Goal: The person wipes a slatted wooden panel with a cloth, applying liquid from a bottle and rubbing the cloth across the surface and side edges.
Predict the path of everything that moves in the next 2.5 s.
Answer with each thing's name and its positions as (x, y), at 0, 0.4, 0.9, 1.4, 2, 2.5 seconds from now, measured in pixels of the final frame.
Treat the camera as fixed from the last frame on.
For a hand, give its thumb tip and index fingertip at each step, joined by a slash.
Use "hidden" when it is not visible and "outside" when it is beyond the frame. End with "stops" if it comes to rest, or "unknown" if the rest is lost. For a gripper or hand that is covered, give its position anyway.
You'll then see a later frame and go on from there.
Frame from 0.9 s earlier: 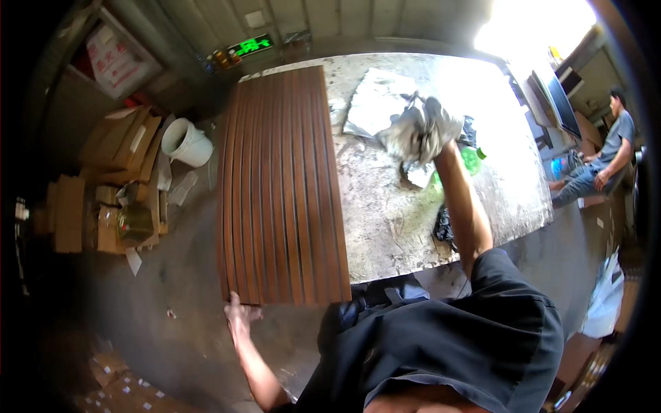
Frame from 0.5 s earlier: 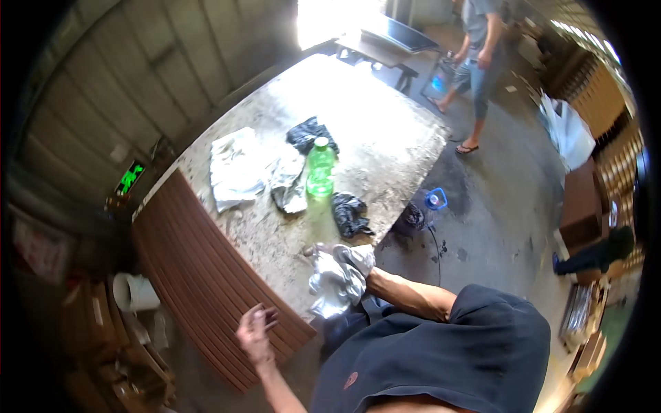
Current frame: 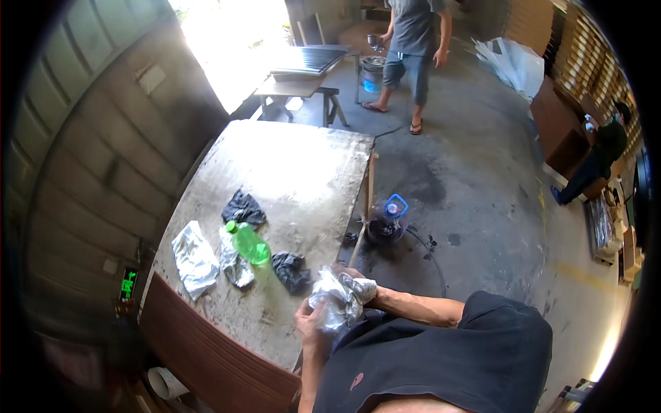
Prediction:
crumpled stained white cloth: (340, 297) (364, 267) (393, 230) (325, 192) (325, 192) (320, 193)
left hand: (325, 299)/(324, 294) (349, 263)/(346, 259) (386, 220)/(382, 216) (314, 181)/(306, 180) (313, 189)/(303, 181) (306, 195)/(295, 187)
right hand: (332, 265)/(319, 273) (371, 259)/(358, 246) (401, 229)/(397, 223) (439, 230)/(437, 226) (434, 223)/(431, 220) (439, 191)/(436, 186)

